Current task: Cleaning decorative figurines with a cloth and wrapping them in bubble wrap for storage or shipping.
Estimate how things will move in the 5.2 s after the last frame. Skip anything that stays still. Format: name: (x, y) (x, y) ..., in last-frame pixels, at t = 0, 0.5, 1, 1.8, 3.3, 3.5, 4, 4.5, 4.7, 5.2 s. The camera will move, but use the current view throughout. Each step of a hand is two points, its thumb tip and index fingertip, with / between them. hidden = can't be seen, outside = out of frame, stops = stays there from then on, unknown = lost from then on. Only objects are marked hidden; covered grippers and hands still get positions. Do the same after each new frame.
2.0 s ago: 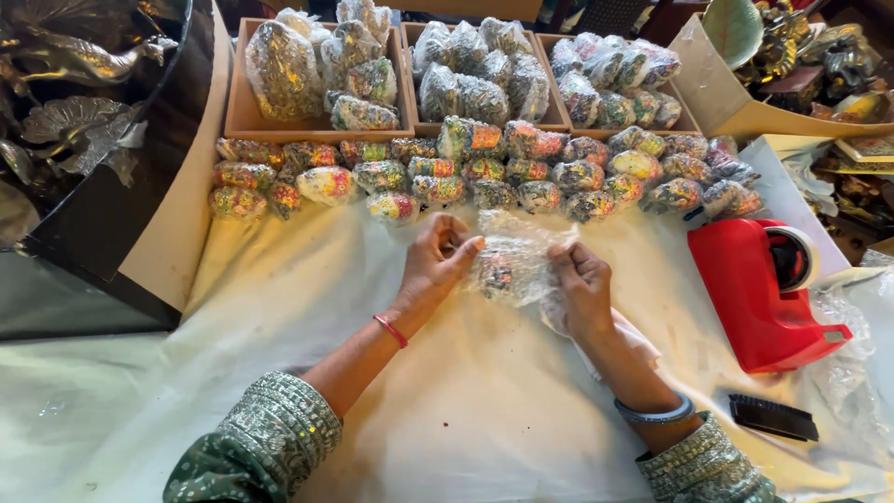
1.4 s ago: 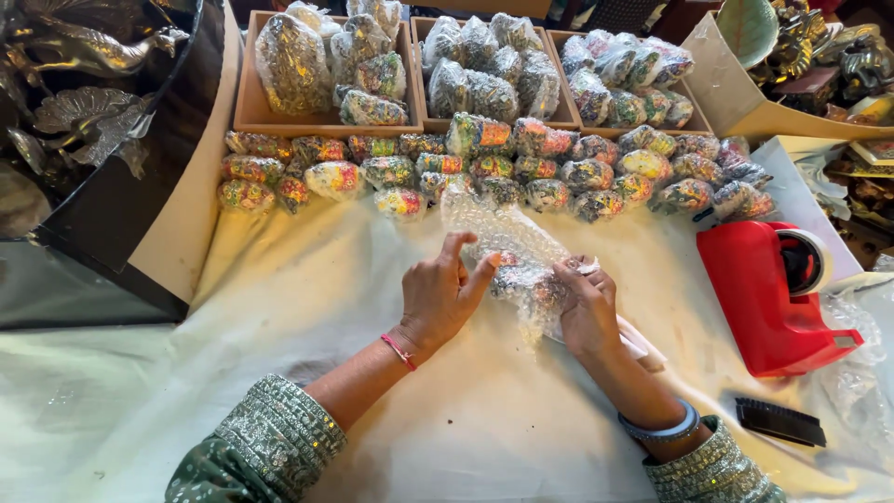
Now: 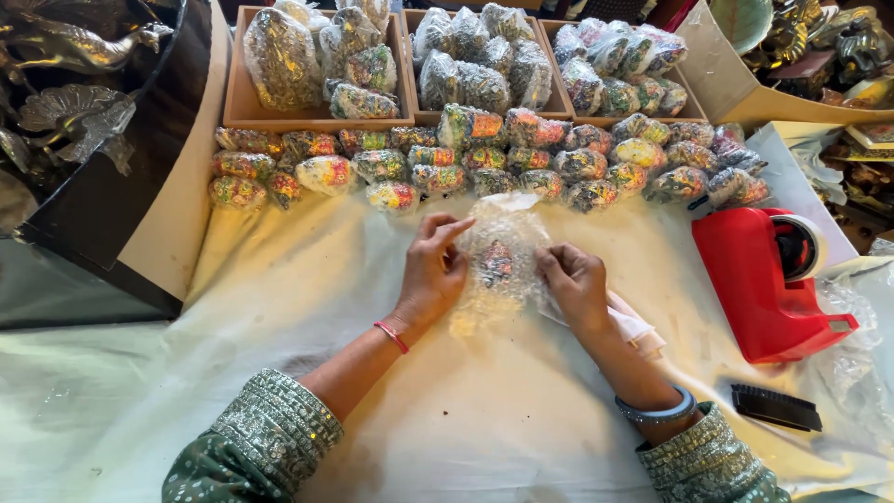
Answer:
clear bubble wrap sheet: (499, 265) (518, 253) (518, 250) (507, 263) (498, 263) stops
left hand: (464, 255)/(476, 217) (517, 275)/(508, 231) (513, 284)/(501, 236) (499, 287)/(495, 232) (500, 289)/(488, 253) (501, 289)/(487, 249) (496, 289)/(481, 257) (491, 280)/(480, 264) stops
right hand: (540, 253)/(538, 262) (531, 258)/(533, 262) (532, 266)/(539, 234) (513, 285)/(503, 247) (508, 289)/(497, 246) (507, 289)/(497, 245) (504, 289)/(492, 247) (496, 281)/(495, 245) stops

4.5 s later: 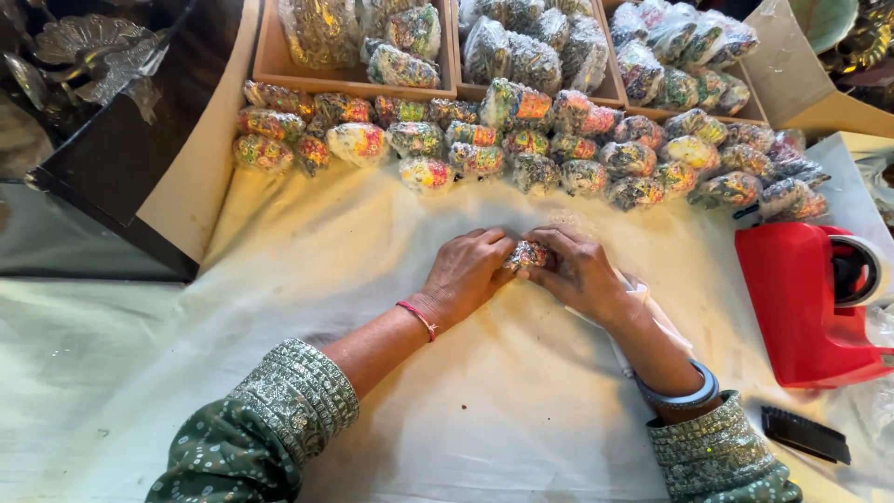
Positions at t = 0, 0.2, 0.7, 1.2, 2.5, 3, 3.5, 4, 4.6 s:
small colorful painted figurine: (528, 256) (526, 256) (528, 256) (532, 247) (539, 239) (534, 243) (538, 243) (538, 252) (544, 240)
left hand: (517, 274)/(507, 256) (514, 276)/(507, 257) (519, 276)/(505, 260) (517, 260)/(524, 225) (528, 266)/(522, 255) (517, 257)/(504, 237) (521, 265)/(518, 254) (515, 268)/(511, 250) (517, 259)/(524, 244)
right hand: (523, 276)/(526, 237) (526, 274)/(523, 240) (520, 274)/(527, 244) (529, 266)/(527, 237) (545, 241)/(536, 228) (548, 245)/(537, 234) (556, 242)/(533, 237) (526, 264)/(527, 242) (536, 255)/(535, 236)

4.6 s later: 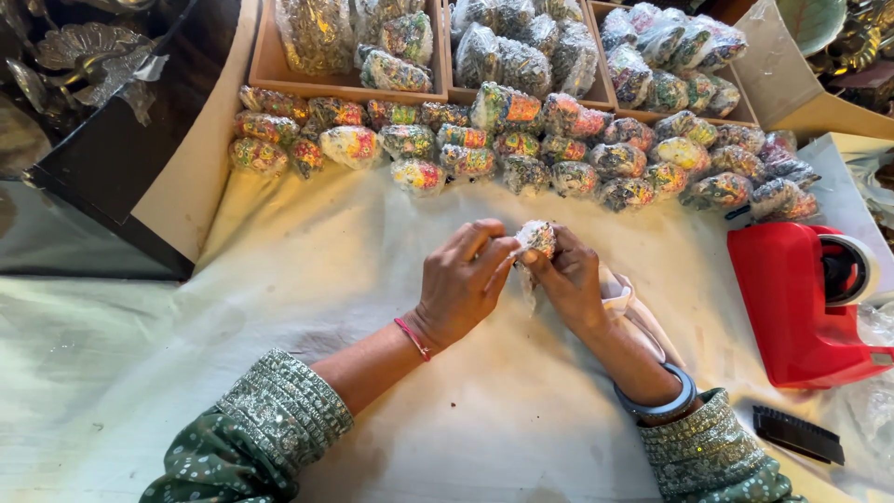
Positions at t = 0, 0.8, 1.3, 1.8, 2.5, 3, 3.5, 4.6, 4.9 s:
clear bubble wrap sheet: (535, 245) (536, 245) (532, 250) (540, 247) (523, 237) (523, 236) (518, 237) (489, 227) (486, 227)
small colorful painted figurine: (536, 240) (537, 241) (534, 247) (541, 244) (524, 232) (524, 232) (519, 231) (486, 220) (483, 220)
left hand: (508, 259)/(515, 244) (510, 262)/(516, 252) (507, 256)/(505, 255) (515, 260)/(521, 234) (496, 243)/(510, 235) (503, 248)/(512, 249) (505, 253)/(507, 209) (493, 229)/(487, 212) (492, 229)/(483, 213)
right hand: (529, 255)/(528, 236) (537, 251)/(533, 236) (531, 259)/(533, 233) (539, 250)/(534, 237) (516, 263)/(529, 205) (526, 254)/(542, 204) (526, 258)/(526, 210) (509, 262)/(515, 240) (504, 266)/(497, 246)

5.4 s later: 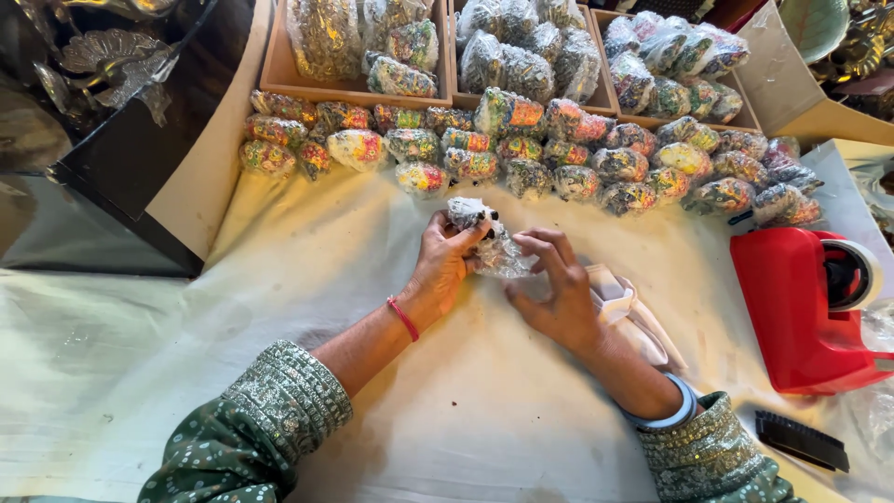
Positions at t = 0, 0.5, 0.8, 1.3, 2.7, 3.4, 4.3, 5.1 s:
clear bubble wrap sheet: (487, 240) (485, 234) (490, 235) (501, 237) (504, 244) (508, 256) (509, 263) (504, 257)
small colorful painted figurine: (474, 222) (474, 224) (479, 224) (498, 235) (502, 241) (505, 256) stops
left hand: (483, 222)/(472, 210) (486, 226)/(472, 209) (494, 230)/(485, 214) (505, 250)/(498, 232) (506, 259)/(502, 219) (522, 276)/(516, 238) (511, 267)/(515, 246) (508, 263)/(517, 239)
right hand: (511, 279)/(518, 238) (521, 267)/(518, 249) (508, 276)/(519, 246) (518, 260)/(529, 249) (524, 258)/(528, 247) (529, 247)/(538, 244) (544, 270)/(525, 247) (533, 258)/(528, 253)

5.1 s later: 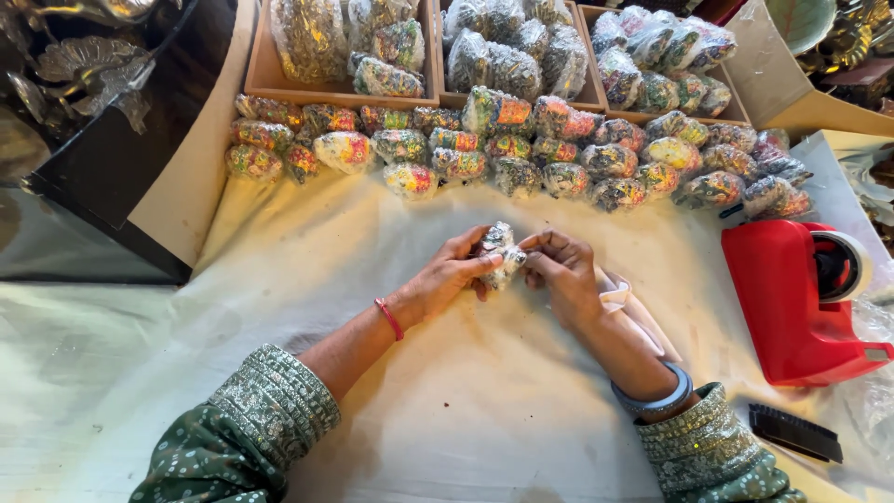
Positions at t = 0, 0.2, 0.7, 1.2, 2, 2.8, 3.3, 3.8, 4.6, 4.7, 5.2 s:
clear bubble wrap sheet: (499, 256) (494, 245) (489, 241) (489, 247) (496, 265) (500, 267) (516, 263) (500, 261) (495, 269) (494, 270) (499, 265)
small colorful painted figurine: (494, 256) (490, 243) (484, 238) (487, 244) (495, 262) (499, 264) (516, 261) (500, 260) stops
left hand: (502, 261)/(510, 238) (496, 250)/(502, 229) (489, 244)/(487, 215) (496, 255)/(495, 236) (495, 265)/(496, 225) (497, 270)/(505, 230) (509, 274)/(522, 244) (494, 264)/(504, 252) (492, 258)/(495, 254) (489, 255)/(494, 252) (495, 254)/(508, 256)
right hand: (528, 256)/(522, 251) (524, 258)/(519, 249) (510, 270)/(505, 247) (506, 290)/(510, 283) (510, 281)/(502, 233) (513, 291)/(508, 239) (520, 282)/(523, 238) (503, 291)/(504, 233) (509, 282)/(501, 247) (506, 286)/(499, 249) (509, 276)/(507, 248)

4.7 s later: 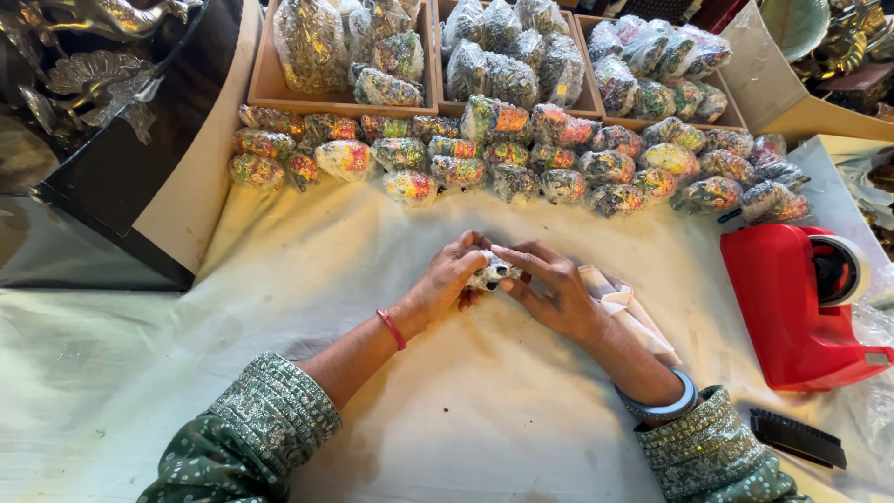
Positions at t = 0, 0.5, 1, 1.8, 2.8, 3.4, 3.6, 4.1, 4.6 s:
clear bubble wrap sheet: (492, 271) (496, 265) (492, 270) (488, 263) (489, 264) (487, 271) (486, 264) (504, 246) (502, 254)
small colorful painted figurine: (490, 271) (494, 265) (489, 270) (486, 265) (488, 264) (485, 270) (484, 265) (504, 247) (502, 254)
right hand: (504, 286)/(496, 250) (506, 276)/(505, 249) (502, 283)/(506, 262) (496, 286)/(501, 254) (495, 285)/(506, 260) (494, 291)/(501, 273) (495, 285)/(504, 256) (511, 266)/(515, 233) (520, 264)/(505, 244)

